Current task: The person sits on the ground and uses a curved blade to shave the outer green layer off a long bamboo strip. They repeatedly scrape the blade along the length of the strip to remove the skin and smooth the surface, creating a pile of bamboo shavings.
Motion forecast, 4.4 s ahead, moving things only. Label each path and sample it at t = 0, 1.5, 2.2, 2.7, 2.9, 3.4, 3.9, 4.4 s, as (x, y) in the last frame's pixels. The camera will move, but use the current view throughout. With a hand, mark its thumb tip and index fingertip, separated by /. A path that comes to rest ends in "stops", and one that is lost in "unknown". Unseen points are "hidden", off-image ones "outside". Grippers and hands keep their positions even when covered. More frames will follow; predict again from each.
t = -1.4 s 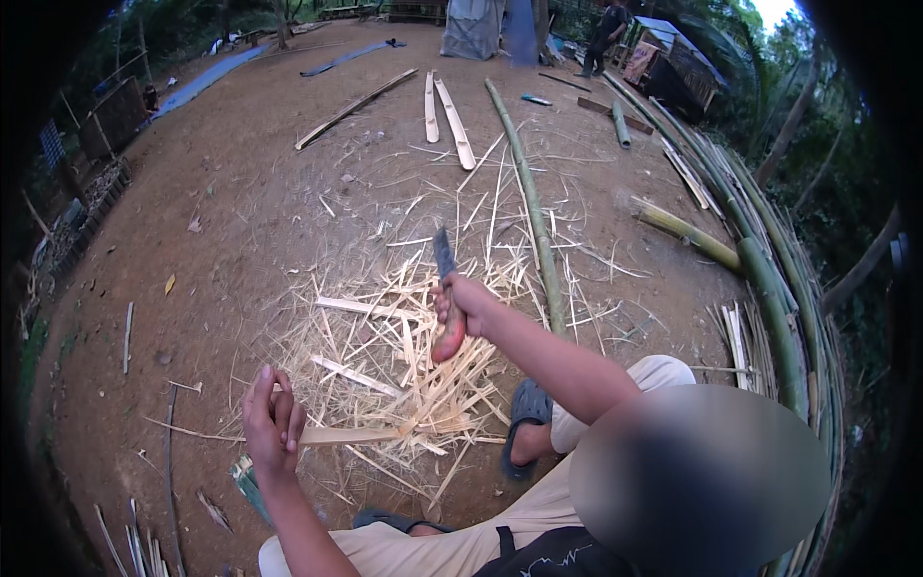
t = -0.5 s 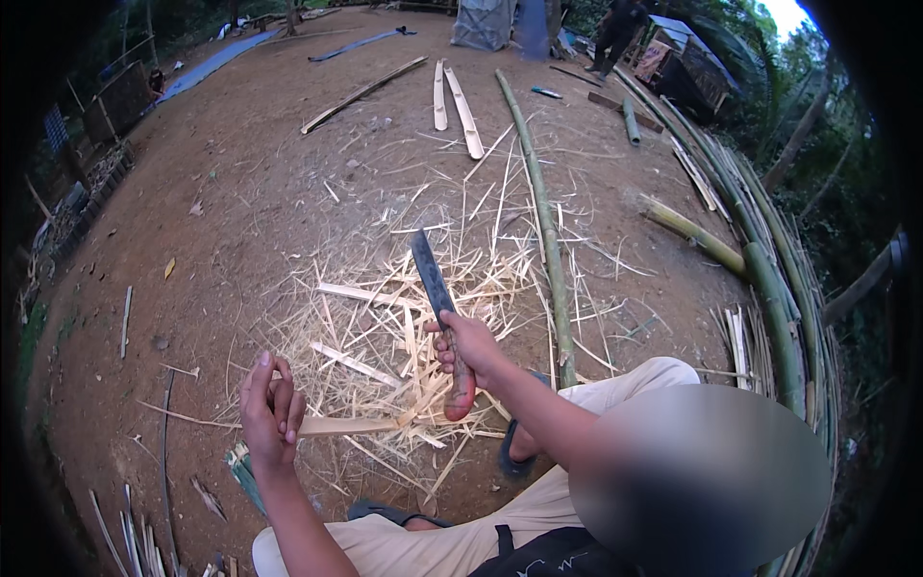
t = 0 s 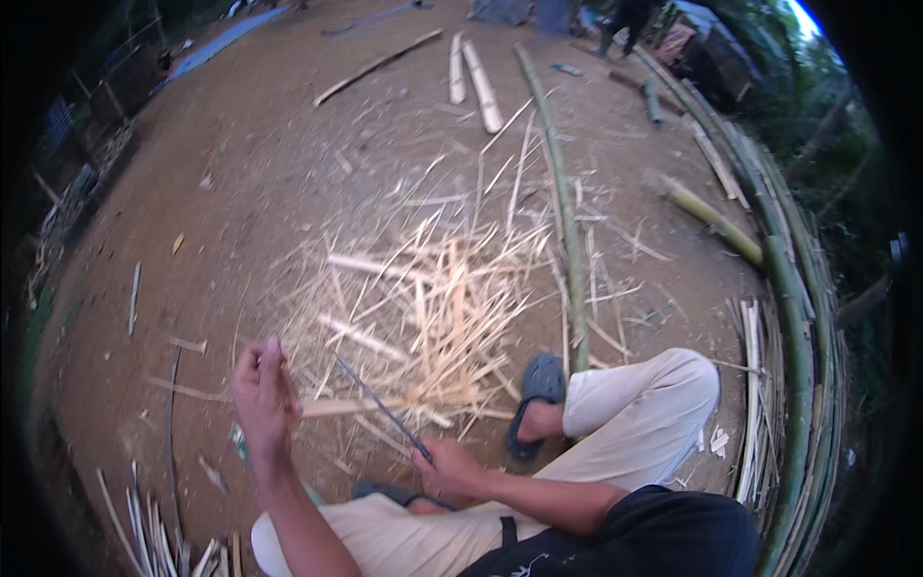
machete with reddish handle: (399, 426) (419, 451) (419, 450) (434, 432) (439, 428) (395, 441) (457, 419) (403, 441)
long pale bamboo strip: (335, 407) (374, 472) (386, 451) (385, 434) (390, 433) (377, 430) (367, 424) (369, 436)
left hand: (268, 342)/(279, 360) (332, 530)/(262, 514) (329, 514)/(364, 513) (285, 521)/(339, 508) (283, 534)/(346, 514) (261, 452)/(306, 457) (246, 446)/(282, 457) (245, 464)/(285, 476)
right hand: (412, 455)/(415, 452) (437, 466)/(424, 453) (436, 448)/(441, 442) (441, 439)/(447, 445) (444, 438)/(451, 445) (428, 449)/(427, 438) (459, 436)/(460, 431) (421, 459)/(423, 454)

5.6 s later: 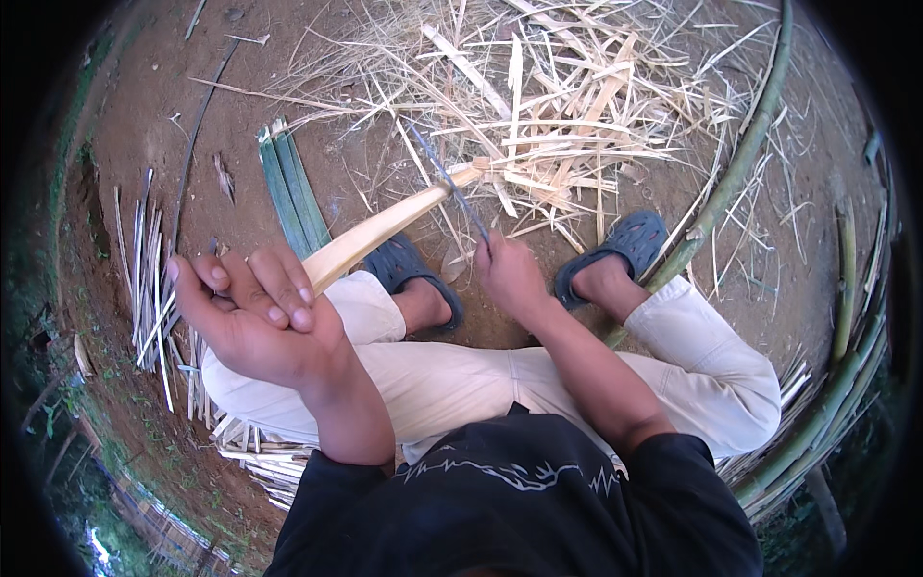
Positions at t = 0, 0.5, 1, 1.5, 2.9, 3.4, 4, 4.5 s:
machete with reddish handle: (473, 216) (446, 227) (507, 233) (486, 231) (448, 236) (474, 228) (512, 217) (492, 215)
long pale bamboo strip: (375, 231) (361, 225) (358, 223) (400, 243) (424, 250) (428, 261) (412, 241) (397, 240)
left hand: (171, 264)/(216, 280) (163, 254)/(200, 266) (154, 251)/(193, 261) (233, 242)/(290, 269) (322, 368)/(337, 378) (320, 339)/(340, 360) (235, 277)/(281, 312) (210, 278)/(255, 302)
right hand: (477, 250)/(481, 244) (475, 252)/(481, 248) (501, 255)/(510, 256) (488, 249)/(492, 245) (481, 253)/(486, 247) (486, 236)/(491, 233) (516, 236)/(519, 244) (493, 235)/(500, 238)

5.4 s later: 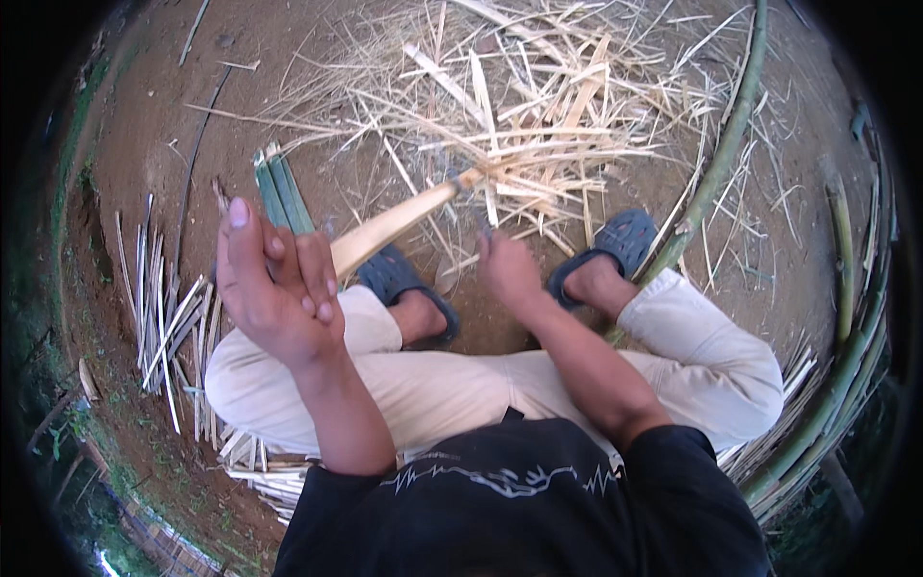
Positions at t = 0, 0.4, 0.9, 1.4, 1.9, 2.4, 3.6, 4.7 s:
machete with reddish handle: (476, 216) (504, 227) (458, 246) (527, 221) (520, 226) (488, 217) (524, 218) (501, 218)
long pale bamboo strip: (389, 224) (395, 210) (431, 244) (429, 231) (464, 243) (415, 235) (398, 265) (372, 248)
left hand: (228, 212)/(267, 247) (222, 190)/(263, 230) (429, 418)/(369, 390) (435, 414)/(360, 386) (390, 370)/(349, 360) (358, 367)/(324, 350) (355, 453)/(332, 388) (273, 296)/(272, 301)
right hand: (484, 239)/(492, 244) (501, 243)/(507, 255) (495, 256)/(505, 253) (529, 242)/(535, 245) (513, 245)/(521, 249) (504, 241)/(514, 241) (525, 235)/(533, 241) (503, 238)/(513, 242)

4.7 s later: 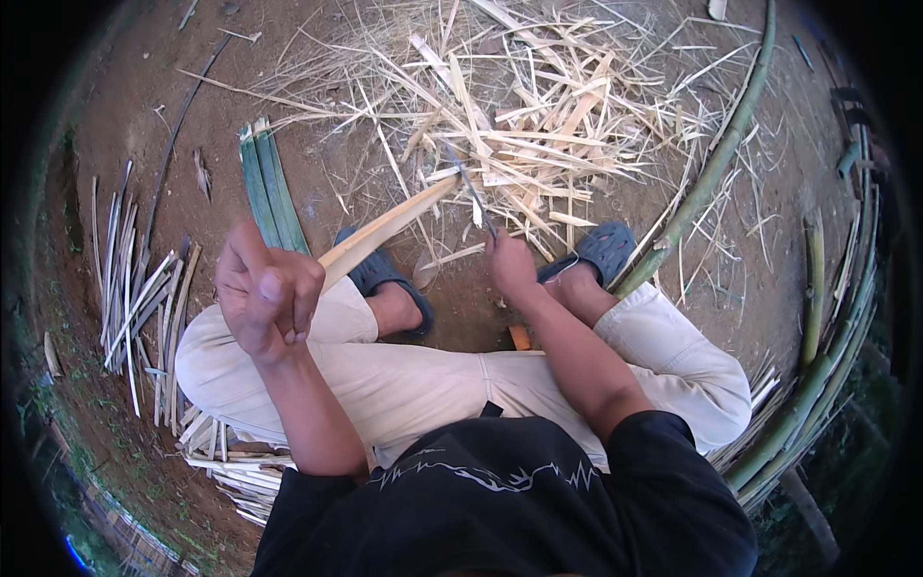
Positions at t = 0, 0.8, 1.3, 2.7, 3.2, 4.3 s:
machete with reddish handle: (483, 216) (448, 215) (402, 243) (474, 221) (470, 204) (470, 262)
long pale bamboo strip: (378, 232) (384, 223) (376, 225) (372, 236) (256, 211) (341, 285)
left hand: (269, 276)/(262, 282) (247, 232)/(246, 263) (217, 220)/(231, 251) (184, 260)/(213, 293) unknown
right hand: (483, 236)/(492, 241) (468, 230)/(477, 231) (438, 257)/(445, 252) (474, 242)/(482, 240) (444, 239)/(462, 225) (458, 256)/(439, 258)

